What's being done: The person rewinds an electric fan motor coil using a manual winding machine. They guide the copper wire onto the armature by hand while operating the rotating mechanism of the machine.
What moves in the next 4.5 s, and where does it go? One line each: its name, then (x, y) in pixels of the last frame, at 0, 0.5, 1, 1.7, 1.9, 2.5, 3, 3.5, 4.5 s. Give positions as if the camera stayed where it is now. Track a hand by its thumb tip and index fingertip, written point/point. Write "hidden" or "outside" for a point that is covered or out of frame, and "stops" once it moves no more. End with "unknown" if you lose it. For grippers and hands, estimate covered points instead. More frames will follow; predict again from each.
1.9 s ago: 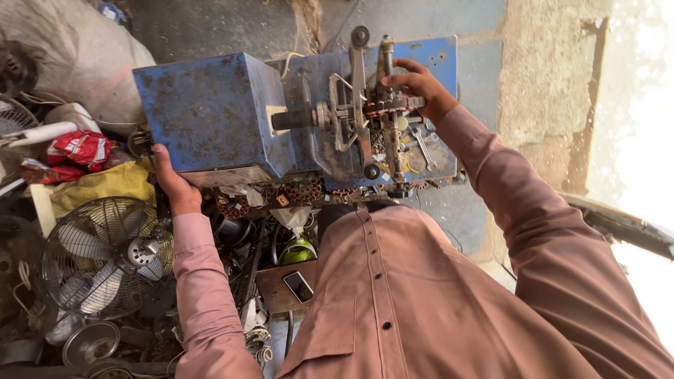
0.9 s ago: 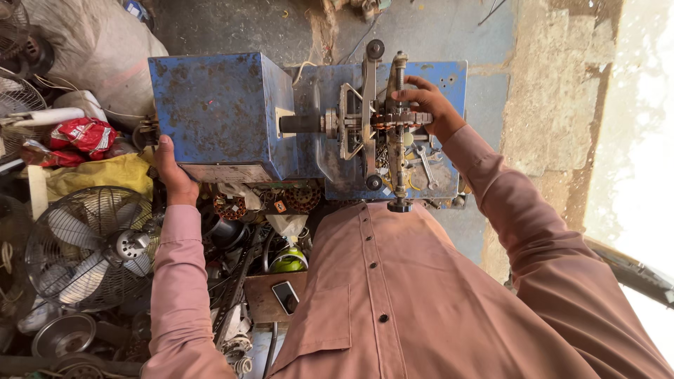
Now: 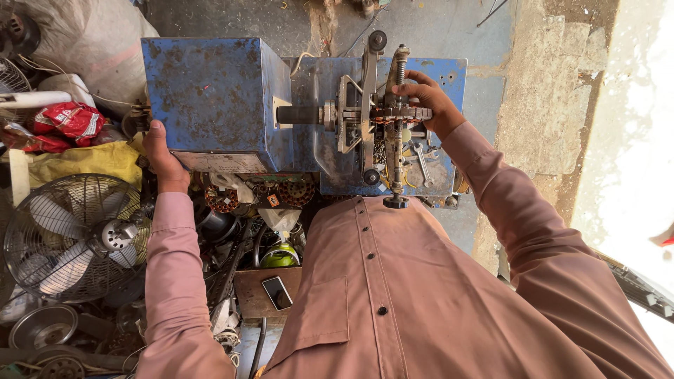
left hand: (153, 126)/(165, 116) (154, 126)/(166, 113) (153, 125)/(166, 114) (155, 129)/(166, 117) (157, 128)/(159, 124) (157, 127)/(167, 125) (158, 129)/(169, 125) (158, 127)/(163, 122) (163, 121)/(172, 135)

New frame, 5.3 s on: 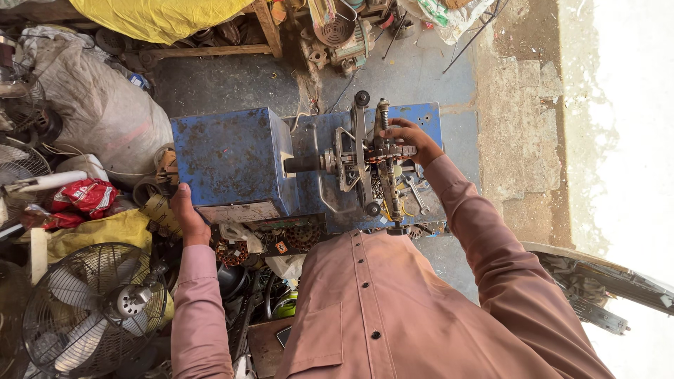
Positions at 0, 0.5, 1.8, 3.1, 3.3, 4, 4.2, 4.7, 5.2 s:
left hand: (180, 186)/(191, 189) (183, 189)/(191, 177) stops

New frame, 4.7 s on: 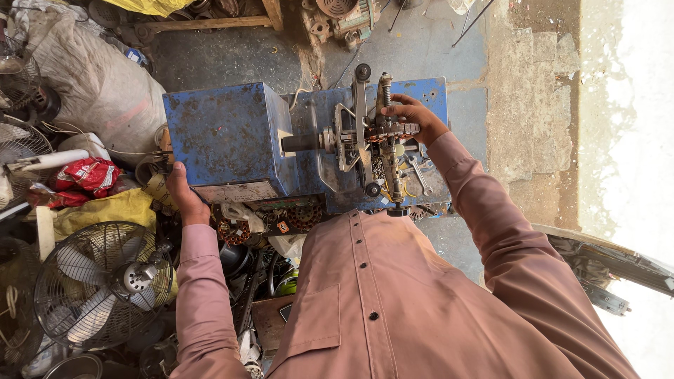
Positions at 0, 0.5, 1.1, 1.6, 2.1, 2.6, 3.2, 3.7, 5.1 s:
left hand: (177, 166)/(187, 155) (176, 166)/(183, 155) (176, 166)/(184, 154) (176, 165)/(184, 154) (176, 166)/(184, 153) (176, 166)/(186, 154) (174, 165)/(184, 160) (362, 109)/(359, 93) (390, 110)/(379, 110)
right hand: (385, 113)/(388, 96) (386, 116)/(383, 100) (386, 112)/(384, 101) (387, 113)/(386, 101) (386, 112)/(387, 101) (386, 112)/(387, 100) (394, 141)/(415, 119) (377, 150)/(401, 122) (429, 122)/(423, 116)

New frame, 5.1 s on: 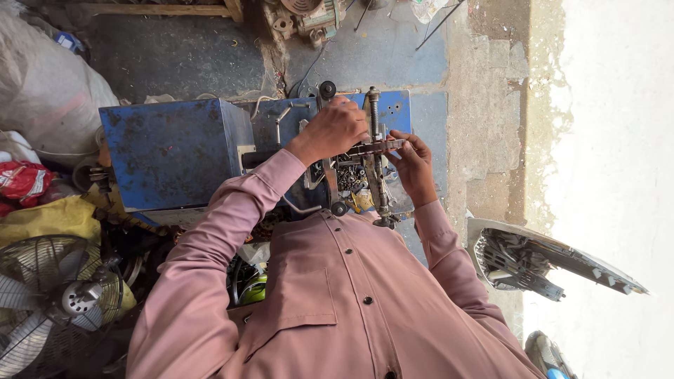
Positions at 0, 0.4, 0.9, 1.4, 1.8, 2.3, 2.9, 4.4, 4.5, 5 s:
left hand: (368, 135)/(357, 134) (379, 129)/(367, 126) (380, 128)/(368, 123) (373, 191)/(371, 168) (362, 191)/(365, 177) (367, 129)/(359, 127) (362, 103)/(353, 109) (362, 102)/(352, 100) (359, 99)/(351, 99) (375, 163)/(359, 143)
right hand: (406, 144)/(399, 137) (389, 151)/(394, 134) (382, 152)/(385, 141) (373, 135)/(380, 142) (380, 180)/(372, 170) (398, 159)/(397, 153) (389, 148)/(390, 141) (387, 197)/(394, 185) (382, 222)/(388, 214) (383, 217)/(370, 222)

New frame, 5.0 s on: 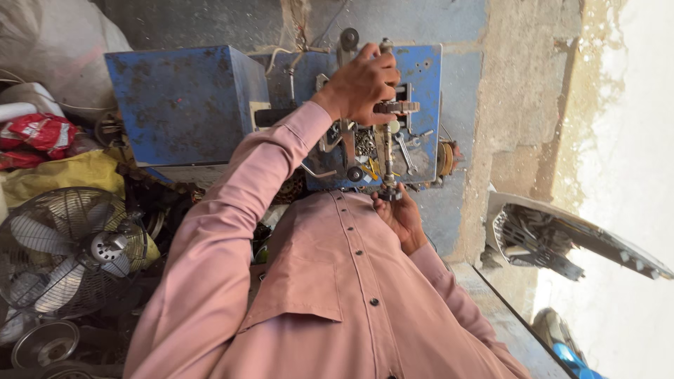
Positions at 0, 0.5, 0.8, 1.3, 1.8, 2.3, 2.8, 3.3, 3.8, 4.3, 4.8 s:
copper-wound fan stator: (394, 107) (391, 107) (392, 111) (376, 115) (380, 114) (380, 116) (388, 117) (395, 109) (392, 111) (381, 118) (373, 120)
left hand: (394, 122)/(378, 99) (393, 122)/(379, 97) (394, 125)/(380, 99) (372, 88)/(385, 90) (370, 79)/(370, 87) (379, 64)/(388, 62) (383, 62)/(390, 60) (395, 124)/(380, 81) (393, 123)/(375, 82) (380, 68)/(388, 69) (377, 57)/(390, 51)
right hand: (399, 183)/(384, 189) (404, 188)/(380, 188) (407, 187)/(390, 200) (394, 104)/(385, 98) (398, 103)/(383, 108) (398, 105)/(385, 107) (409, 170)/(416, 168) (406, 181)/(384, 189) (413, 189)/(383, 191) (431, 121)/(426, 118) (386, 115)/(377, 113)

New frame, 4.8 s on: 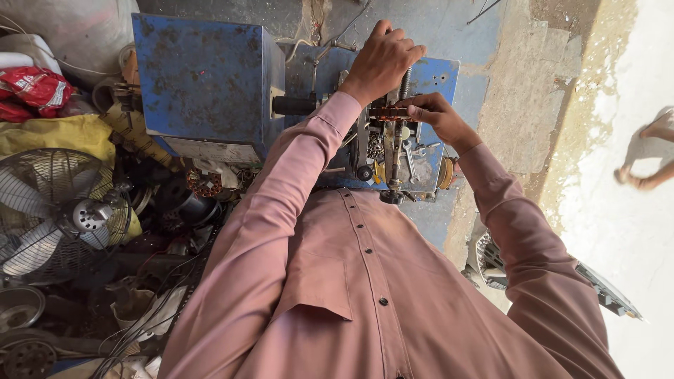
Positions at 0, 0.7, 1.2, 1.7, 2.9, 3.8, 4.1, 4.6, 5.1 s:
left hand: (407, 51)/(420, 47) (418, 49)/(427, 45) (419, 50)/(418, 48) (419, 60)/(418, 54) (129, 115)/(143, 102) (145, 149)/(126, 150) (219, 159)/(205, 158) (304, 163)/(299, 160) (274, 159)/(278, 165)
right hand: (407, 109)/(396, 108) (400, 108)/(393, 108) (393, 101)/(392, 106) (395, 93)/(392, 92) (464, 58)/(438, 67) (422, 71)/(412, 78) (410, 88)/(404, 72) (392, 89)/(397, 73) (394, 89)/(403, 56)

